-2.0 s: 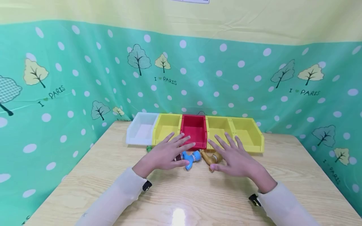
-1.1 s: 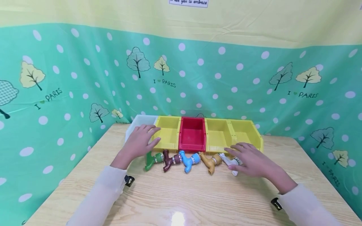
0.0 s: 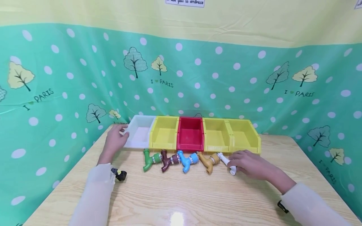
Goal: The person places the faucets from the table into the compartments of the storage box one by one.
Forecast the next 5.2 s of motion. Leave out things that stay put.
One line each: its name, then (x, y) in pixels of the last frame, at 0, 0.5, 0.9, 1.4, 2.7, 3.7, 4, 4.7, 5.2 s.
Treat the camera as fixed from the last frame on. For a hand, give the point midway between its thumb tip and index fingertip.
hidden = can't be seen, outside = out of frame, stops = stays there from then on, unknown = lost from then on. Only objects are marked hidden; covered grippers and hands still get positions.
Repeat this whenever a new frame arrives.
white faucet: (230, 163) (230, 163) (230, 165) (235, 160) (240, 134) (237, 137) (237, 140) stops
right hand: (231, 169) (230, 171) (231, 173) (238, 170) (242, 142) (237, 144) (237, 145) (241, 141) (237, 143)

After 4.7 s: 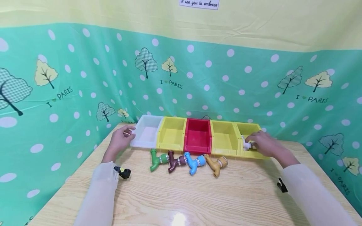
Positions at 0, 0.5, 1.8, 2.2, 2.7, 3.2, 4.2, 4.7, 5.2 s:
tan faucet: (217, 164) (217, 164) (217, 164) (217, 164) (213, 166) (216, 166) (223, 147) (224, 138) (222, 134)
right hand: (249, 145) (245, 146) (215, 171) (213, 175) (212, 177) (219, 178) (223, 159) (223, 149) (219, 145)

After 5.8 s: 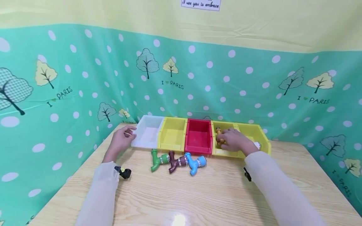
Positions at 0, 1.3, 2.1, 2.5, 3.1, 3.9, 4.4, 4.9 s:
right hand: (218, 145) (218, 141) (212, 146) (205, 156) (195, 170) (190, 177) (192, 178) (194, 169)

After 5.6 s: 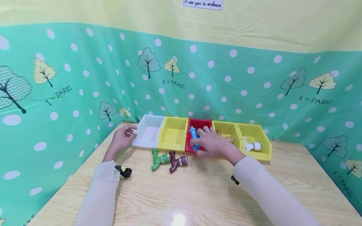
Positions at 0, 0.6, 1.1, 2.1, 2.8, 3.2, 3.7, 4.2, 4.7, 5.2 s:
right hand: (192, 151) (194, 143) (192, 141) (191, 143) (192, 141) (193, 138) (207, 135) (230, 130) (253, 132) (272, 137)

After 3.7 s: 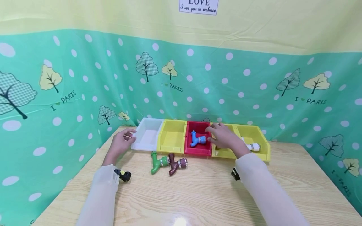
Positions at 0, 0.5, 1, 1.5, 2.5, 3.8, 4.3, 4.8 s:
left hand: (132, 135) (132, 135) (132, 135) (132, 135) (132, 135) (148, 141) (155, 158) (157, 170)
right hand: (205, 136) (228, 132) (250, 133) (269, 138) (269, 148) stops

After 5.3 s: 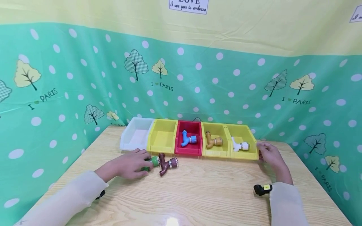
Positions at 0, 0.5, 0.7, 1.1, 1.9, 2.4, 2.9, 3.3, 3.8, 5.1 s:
green faucet: (152, 163) (155, 158) (157, 154) (161, 146) (165, 137) stops
left hand: (147, 174) (150, 171) (153, 164) (157, 156) (161, 145) (163, 142) (164, 144) (164, 145) (165, 140) (164, 174)

